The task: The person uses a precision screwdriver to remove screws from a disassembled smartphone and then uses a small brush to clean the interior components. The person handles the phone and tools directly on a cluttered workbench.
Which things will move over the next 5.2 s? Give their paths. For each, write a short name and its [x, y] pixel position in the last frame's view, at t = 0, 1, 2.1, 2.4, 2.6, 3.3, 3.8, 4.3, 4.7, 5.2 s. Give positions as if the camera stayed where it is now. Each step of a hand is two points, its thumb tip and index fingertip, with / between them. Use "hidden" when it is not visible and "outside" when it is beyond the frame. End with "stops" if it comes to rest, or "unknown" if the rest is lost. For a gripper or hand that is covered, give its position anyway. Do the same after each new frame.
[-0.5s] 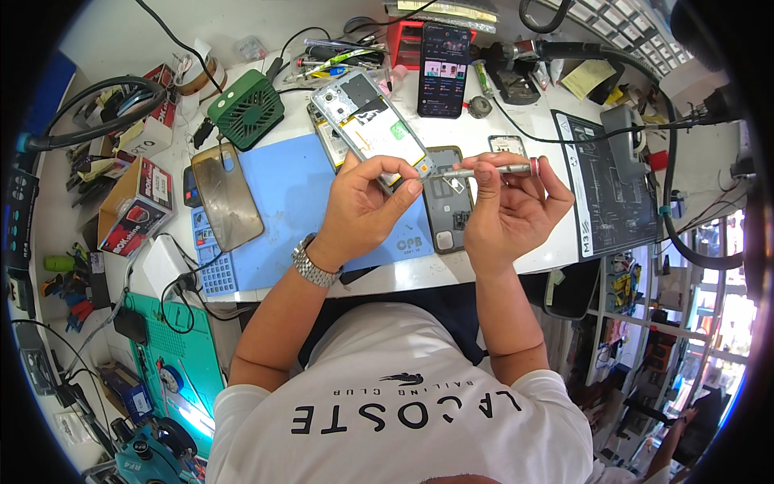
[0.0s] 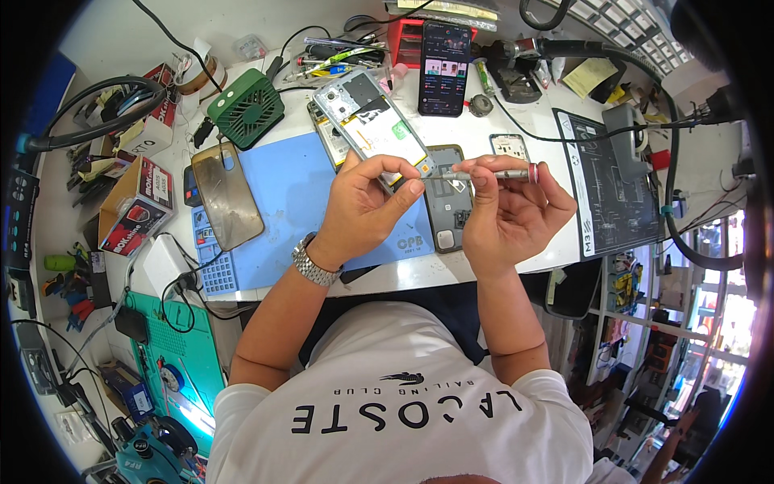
opened silver smartphone with white battery: [371, 125] [373, 131] [378, 133] [377, 136] [378, 135] [291, 117] [287, 119] [290, 120] [308, 118] [368, 126]
silver precision screwdriver with red cap: [484, 174] [440, 180] [444, 194] [445, 194] [447, 205] [476, 144] [421, 172] [428, 179] [445, 172] [487, 170]
left hand: [417, 192]/[416, 171] [409, 203]/[402, 131] [407, 200]/[403, 135] [401, 203]/[402, 138] [401, 204]/[404, 140] [346, 154]/[307, 100] [343, 154]/[299, 100] [346, 153]/[304, 100] [361, 162]/[326, 100] [406, 185]/[408, 163]
right hand: [474, 173]/[535, 162] [441, 185]/[478, 171] [445, 201]/[479, 200] [446, 203]/[478, 195] [447, 206]/[476, 200] [453, 151]/[496, 128] [408, 176]/[439, 144] [417, 180]/[447, 149] [435, 173]/[476, 146] [471, 165]/[540, 159]

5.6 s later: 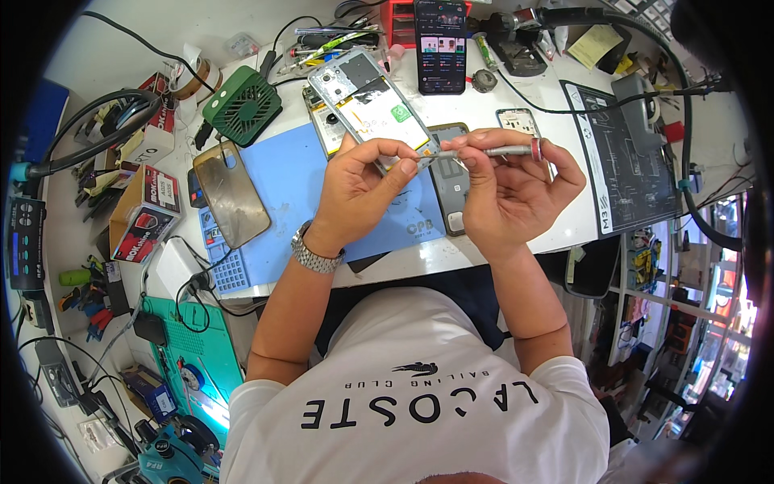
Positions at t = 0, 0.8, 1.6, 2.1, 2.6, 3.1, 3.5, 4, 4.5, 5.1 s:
silver precision screwdriver with red cap: [484, 151] [483, 155] [467, 159] [485, 149] [493, 154] [489, 160] [487, 157] [479, 156] [469, 159] [462, 163]
left hand: [410, 169]/[411, 155] [415, 185]/[408, 121] [405, 189]/[400, 112] [415, 179]/[415, 156] [417, 176]/[415, 165] [417, 176]/[415, 165] [419, 189]/[414, 132] [414, 193]/[412, 125] [401, 195]/[410, 121] [404, 194]/[411, 121]
right hand: [466, 149]/[539, 134] [466, 151]/[534, 139] [445, 164]/[507, 138] [474, 149]/[539, 130] [480, 153]/[549, 137] [475, 158]/[544, 145] [475, 156]/[540, 142] [462, 155]/[523, 136] [447, 163]/[507, 139] [442, 165]/[498, 140]

